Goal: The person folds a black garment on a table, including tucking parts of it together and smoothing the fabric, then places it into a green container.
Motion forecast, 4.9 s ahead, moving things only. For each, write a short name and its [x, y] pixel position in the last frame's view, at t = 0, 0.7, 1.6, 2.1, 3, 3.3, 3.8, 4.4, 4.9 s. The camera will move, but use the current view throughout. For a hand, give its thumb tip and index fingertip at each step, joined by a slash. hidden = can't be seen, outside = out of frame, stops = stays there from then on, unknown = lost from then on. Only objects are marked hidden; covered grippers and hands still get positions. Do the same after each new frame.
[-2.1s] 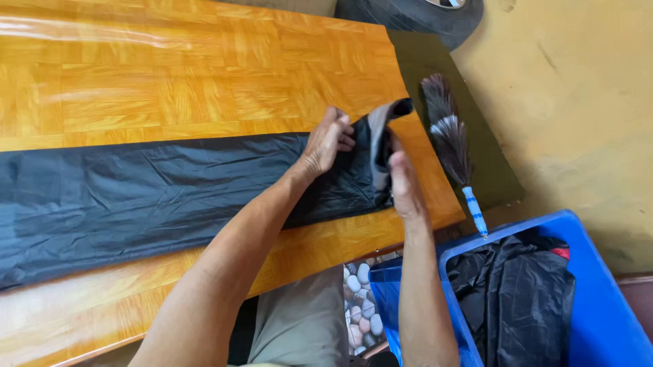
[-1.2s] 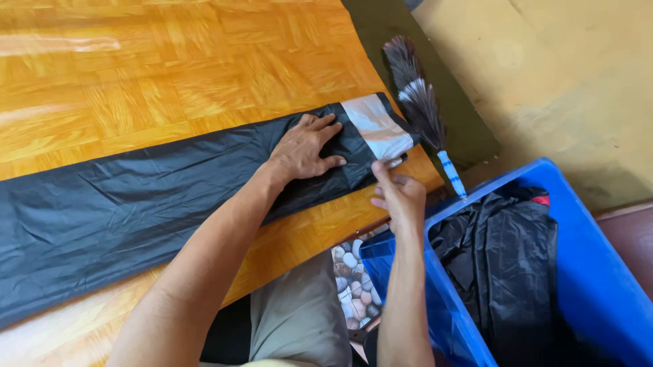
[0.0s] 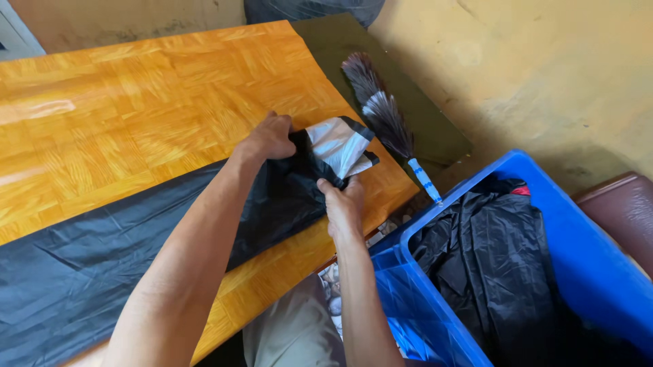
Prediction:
black garment with red and silver panels: [163, 234] [161, 227] [141, 232] [138, 238] [121, 251] [124, 252] [57, 282] [104, 263] [77, 284]
left hand: [287, 150]/[291, 135] [302, 146]/[307, 133] [309, 95]/[322, 134] [286, 168]/[295, 153] [252, 155]/[262, 139] [265, 156]/[267, 148] [262, 143]/[264, 139] [74, 289]/[27, 244] outside
right hand: [316, 176]/[332, 170] [325, 177]/[337, 172] [323, 197]/[299, 177] [322, 222]/[311, 186] [258, 197]/[264, 155] [262, 200]/[268, 157] [259, 199]/[262, 164] [265, 201]/[260, 166] [270, 202]/[265, 168]

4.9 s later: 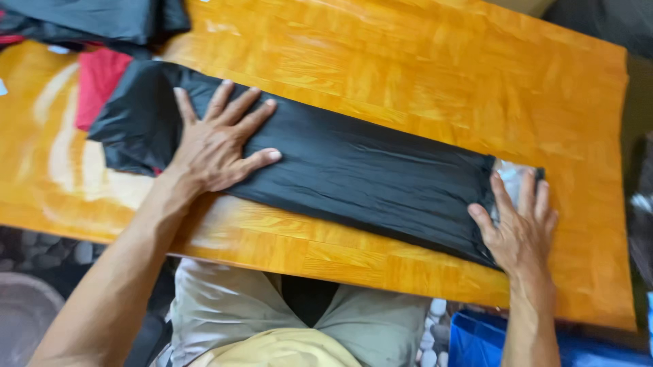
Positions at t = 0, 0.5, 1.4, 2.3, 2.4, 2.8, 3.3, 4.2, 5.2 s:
black garment with red and silver panels: [311, 163] [325, 156] [333, 161] [311, 158] [310, 159] [302, 153] [295, 156] [288, 154] [254, 140]
left hand: [278, 153]/[275, 102] [487, 189]/[492, 178] [486, 195]/[480, 187] [484, 191]/[479, 184] [485, 192]/[478, 184] [473, 185]/[478, 178] [496, 126]/[483, 124] [448, 149]/[452, 138] [404, 162]/[412, 152]
right hand: [473, 211]/[493, 178] [476, 204]/[499, 173] [577, 255]/[558, 250] [493, 210]/[529, 215] [485, 202]/[527, 208] [484, 225]/[498, 219] [459, 241]/[476, 199] [456, 283]/[490, 209] [414, 191]/[456, 157]

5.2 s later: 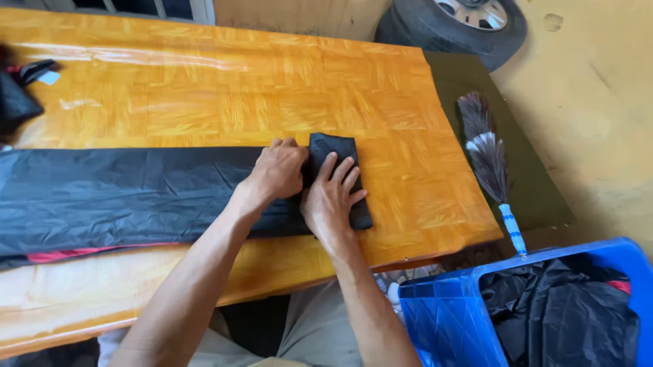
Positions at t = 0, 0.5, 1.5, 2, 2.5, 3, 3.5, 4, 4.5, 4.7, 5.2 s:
black garment with red and silver panels: [153, 196] [157, 204] [165, 200] [167, 201] [159, 199] [163, 199] [160, 198] [164, 197] [153, 207] [145, 202] [152, 198]
left hand: [298, 173]/[302, 164] [299, 167]/[300, 150] [304, 173]/[303, 156] [301, 174]/[305, 150] [309, 179]/[305, 151] [305, 176]/[309, 150] [290, 182]/[299, 149] [295, 213]/[286, 166] [247, 218]/[227, 168] [255, 244]/[234, 170] [266, 209]/[252, 153]
right hand: [314, 194]/[334, 156] [309, 196]/[322, 161] [345, 139]/[337, 125] [311, 164]/[320, 146] [312, 162]/[331, 141] [300, 177]/[310, 155] [297, 181]/[310, 154] [293, 179]/[306, 152] [292, 179]/[307, 154] [291, 174]/[304, 148] [280, 178]/[305, 147]

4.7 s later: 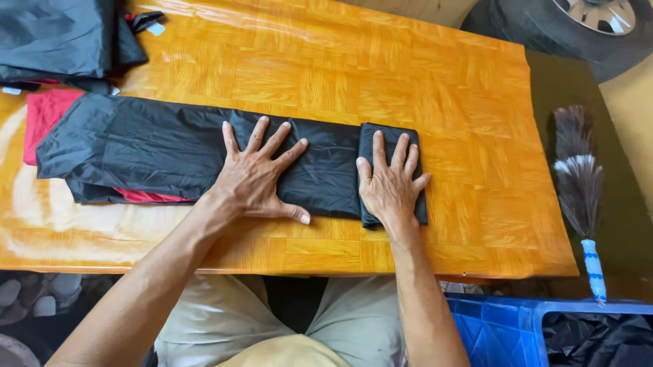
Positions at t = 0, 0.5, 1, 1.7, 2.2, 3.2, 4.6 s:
black garment with red and silver panels: [219, 158] [226, 156] [251, 163] [277, 177] [265, 172] [272, 171] [274, 173]
left hand: [314, 223]/[306, 144] [330, 190]/[325, 130] [244, 157]/[229, 117] [296, 181]/[265, 138] [398, 150]/[409, 137] [400, 152]/[406, 137] [405, 194]/[403, 153]
right hand: [360, 159]/[378, 135] [349, 161]/[379, 133] [347, 161]/[378, 135] [379, 187]/[408, 154] [384, 183]/[412, 154] [385, 185]/[415, 154] [393, 203]/[430, 149]

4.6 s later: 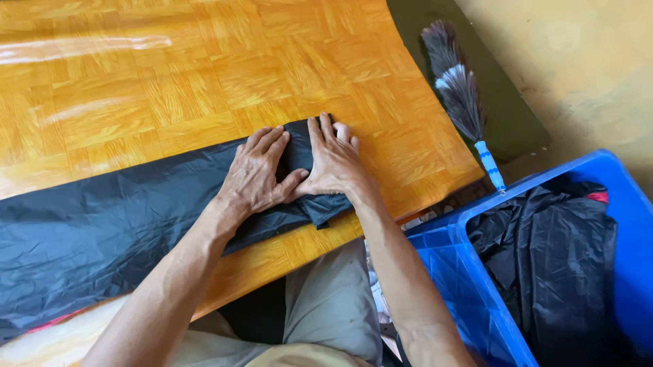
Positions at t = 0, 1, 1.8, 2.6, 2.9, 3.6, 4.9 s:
black garment with red and silver panels: [153, 214] [138, 218] [124, 226] [90, 242] [92, 242] [92, 238] [131, 208]
left hand: [305, 175]/[288, 134] [302, 178]/[285, 135] [292, 196]/[276, 148] [214, 138]/[192, 113] [214, 144]/[191, 112] [215, 168]/[205, 146] [254, 159]/[250, 133]
right hand: [297, 189]/[312, 120] [284, 208]/[300, 158] [366, 128]/[355, 130] [196, 201]/[219, 168] [223, 180]/[218, 162] [242, 177]/[243, 146] [252, 167]/[254, 133]

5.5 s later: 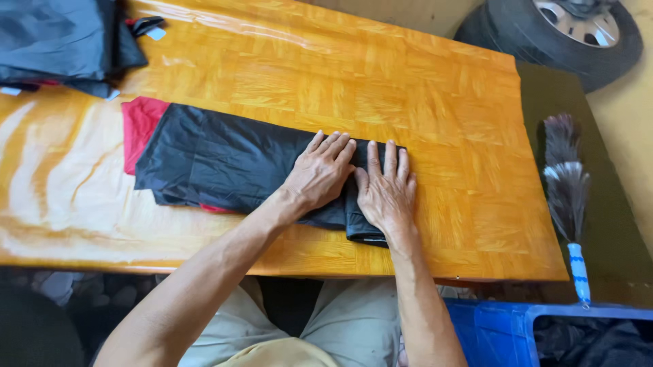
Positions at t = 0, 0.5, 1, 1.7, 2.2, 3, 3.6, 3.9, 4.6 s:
black garment with red and silver panels: [265, 165] [274, 169] [278, 170] [282, 167] [327, 176] [335, 184] stops
left hand: [354, 168]/[356, 141] [238, 211]/[194, 211] [274, 150]/[235, 152] [239, 168]/[242, 169] [265, 196]/[303, 162] [342, 170]/[339, 139] [344, 171]/[350, 137] [343, 176]/[349, 143] [339, 174]/[355, 138]
right hand: [358, 171]/[371, 144] [337, 178]/[372, 143] [337, 179]/[372, 143] [338, 180]/[373, 145] [339, 182]/[372, 146] [349, 187]/[372, 145] [352, 184]/[379, 140] [351, 185]/[374, 140] [394, 139]/[388, 129]

